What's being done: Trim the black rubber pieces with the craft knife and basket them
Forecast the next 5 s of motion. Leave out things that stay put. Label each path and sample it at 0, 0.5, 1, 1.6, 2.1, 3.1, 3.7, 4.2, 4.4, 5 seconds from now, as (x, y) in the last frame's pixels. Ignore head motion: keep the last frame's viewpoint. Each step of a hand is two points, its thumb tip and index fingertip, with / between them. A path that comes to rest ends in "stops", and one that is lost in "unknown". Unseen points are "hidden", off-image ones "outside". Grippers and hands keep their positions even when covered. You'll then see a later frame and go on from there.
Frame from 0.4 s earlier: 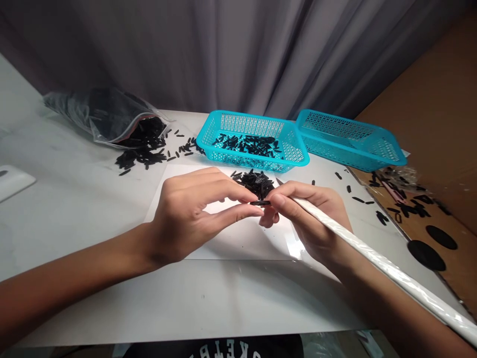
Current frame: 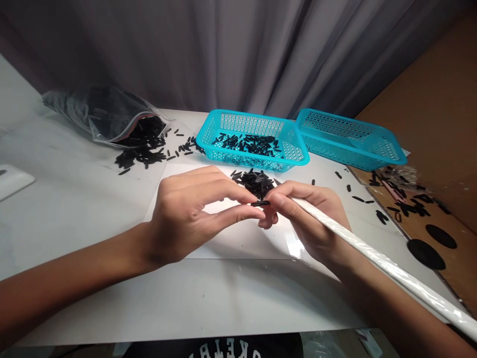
craft knife with white wrapped handle: (369, 253) (475, 198) (309, 236) (332, 247) (343, 258) (347, 261) (271, 214) (303, 212) (311, 210) (311, 197)
small black rubber piece: hidden hidden (248, 195) (254, 199) (257, 200) (259, 202) hidden hidden hidden hidden
small black rubber piece: hidden hidden hidden hidden hidden hidden hidden (264, 179) (257, 186) (254, 192)
left hand: (264, 212)/(259, 210) (242, 209)/(248, 203) (241, 204)/(241, 207) (246, 200)/(246, 197) (249, 198)/(250, 195) (254, 205)/(258, 197) (229, 193)/(234, 186) (241, 200)/(246, 189) (255, 207)/(257, 184) (250, 200)/(255, 192)
right hand: (266, 198)/(264, 214) (302, 162)/(281, 164) (250, 200)/(251, 201) (255, 195)/(256, 200) (259, 202)/(261, 199) (267, 200)/(270, 196) (253, 200)/(255, 187) (263, 180)/(265, 178) (257, 190)/(258, 185) (257, 188)/(256, 189)

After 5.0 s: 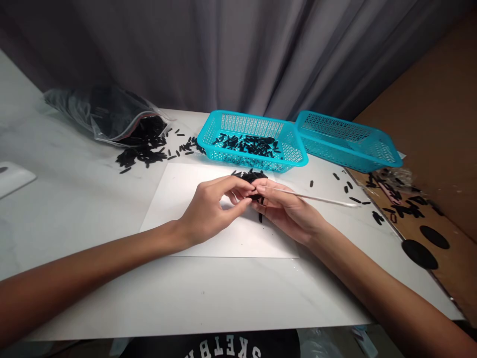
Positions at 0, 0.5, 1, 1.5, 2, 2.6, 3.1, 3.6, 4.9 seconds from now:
craft knife with white wrapped handle: (309, 197) (324, 193) (326, 196) (332, 199) (340, 200) (353, 211) (360, 216) (361, 224) (339, 202)
left hand: (250, 199)/(255, 191) (248, 194)/(247, 183) (252, 199)/(250, 185) (252, 199)/(251, 185) (251, 199)/(250, 186) (251, 203)/(251, 188) (253, 200)/(252, 187) (249, 199)/(253, 193) (240, 189)/(244, 178)
right hand: (257, 187)/(256, 188) (264, 190)/(265, 184) (263, 189)/(267, 188) (265, 188)/(263, 193) (262, 191)/(260, 204) (266, 195)/(266, 207) (264, 199)/(261, 202) (262, 202)/(262, 198) (273, 160)/(275, 157)

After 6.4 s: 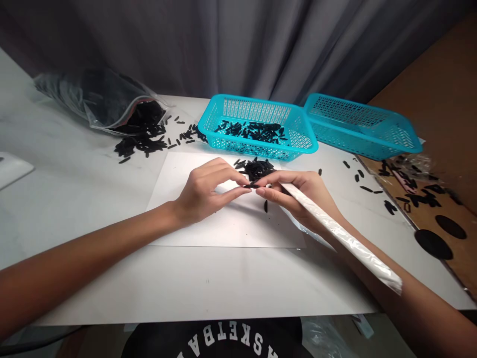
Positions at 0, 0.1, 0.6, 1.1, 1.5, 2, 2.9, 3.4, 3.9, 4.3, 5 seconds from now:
craft knife with white wrapped handle: (335, 230) (337, 230) (329, 222) (323, 215) (327, 222) (336, 226) (338, 230) (346, 222) (350, 118) (332, 182) (309, 211)
small black rubber piece: hidden hidden hidden (252, 181) (253, 184) (255, 185) (255, 186) (256, 186) (289, 95) hidden hidden
left hand: (252, 190)/(247, 185) (252, 191)/(247, 184) (238, 178)/(243, 167) (244, 180)/(246, 181) (251, 187)/(250, 184) (253, 189)/(249, 186) (254, 192)/(248, 187) (251, 189)/(247, 187) (237, 177)/(240, 164) (233, 177)/(237, 179) (245, 181)/(250, 181)
right hand: (254, 189)/(255, 190) (253, 191)/(256, 191) outside/(444, 105) (256, 181)/(258, 180) (251, 188)/(255, 188) (254, 191)/(256, 189) (255, 189)/(255, 189) (260, 186)/(260, 196) (290, 93)/(291, 105) (259, 165)/(252, 178) (248, 182)/(251, 182)

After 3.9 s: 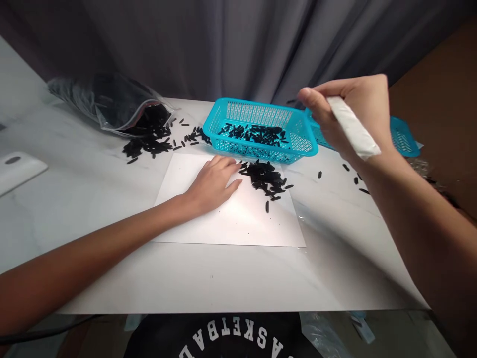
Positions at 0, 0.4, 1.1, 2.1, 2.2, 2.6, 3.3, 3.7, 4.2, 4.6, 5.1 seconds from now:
craft knife with white wrapped handle: (349, 123) (331, 184) (310, 211) (300, 222) (299, 221) (304, 221) (316, 221) (327, 218) (326, 220) (329, 215) (393, 97)
left hand: (240, 178)/(243, 166) (236, 178)/(240, 180) (248, 182)/(253, 181) (250, 181)/(246, 180) (250, 181)/(246, 180) (251, 182)/(247, 179) (248, 177)/(244, 180) (248, 176)/(243, 181) (248, 176)/(243, 182) (248, 176)/(243, 184) (249, 192)/(254, 186)
right hand: (292, 100)/(293, 110) (262, 166)/(255, 179) (252, 182)/(254, 183) (255, 182)/(257, 182) (255, 182)/(257, 182) (255, 180)/(256, 179) (257, 177)/(256, 183) (256, 175)/(257, 187) (256, 177)/(257, 186) (256, 178)/(255, 188) (309, 82)/(295, 103)

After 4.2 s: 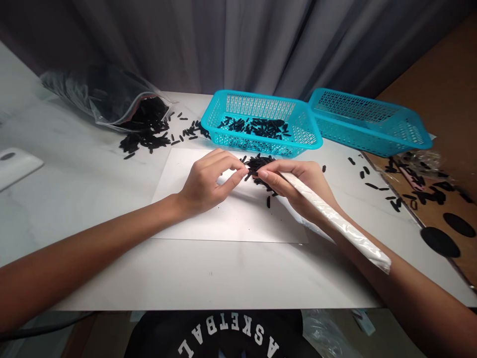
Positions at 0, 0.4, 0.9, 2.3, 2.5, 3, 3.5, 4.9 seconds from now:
craft knife with white wrapped handle: (330, 216) (333, 211) (408, 80) (302, 213) (307, 214) (316, 219) (324, 220) (409, 150)
left hand: (247, 170)/(242, 177) (247, 170)/(242, 179) (249, 187)/(255, 181) (248, 179)/(248, 174) (250, 178)/(248, 173) (248, 175)/(247, 172) (248, 176)/(248, 171) (248, 186)/(248, 187)
right hand: (255, 172)/(257, 181) (255, 172)/(255, 183) (313, 66)/(298, 92) (252, 178)/(251, 181) (254, 178)/(253, 181) (256, 177)/(255, 180) (257, 176)/(256, 180) (353, 96)/(329, 121)

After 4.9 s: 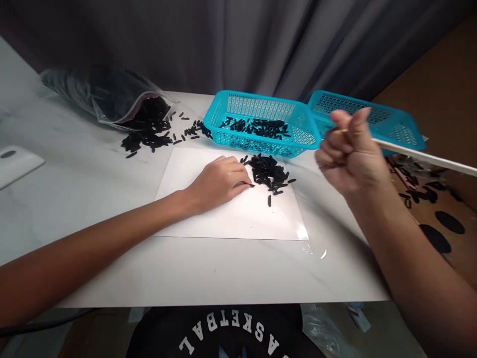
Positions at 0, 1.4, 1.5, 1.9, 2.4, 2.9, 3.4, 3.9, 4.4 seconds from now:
craft knife with white wrapped handle: (406, 151) (334, 208) (334, 208) (338, 205) (336, 206) (329, 209) (431, 167) (330, 191) (436, 145)
small black rubber piece: (250, 185) (256, 175) (257, 175) (257, 175) (258, 177) (257, 182) (429, 103) hidden hidden
left hand: (251, 185)/(250, 186) (255, 177)/(250, 174) (255, 177)/(250, 174) (256, 176)/(250, 174) (257, 179)/(251, 176) (259, 186)/(254, 182) (257, 185)/(252, 173) (253, 195)/(262, 187) (251, 193)/(257, 188)
right hand: (354, 99)/(331, 123) (257, 178)/(258, 177) (258, 178)/(258, 177) (258, 178)/(259, 179) (257, 181)/(256, 183) (255, 187)/(251, 186) (363, 122)/(329, 135) (263, 170)/(265, 176) (330, 130)/(329, 146)

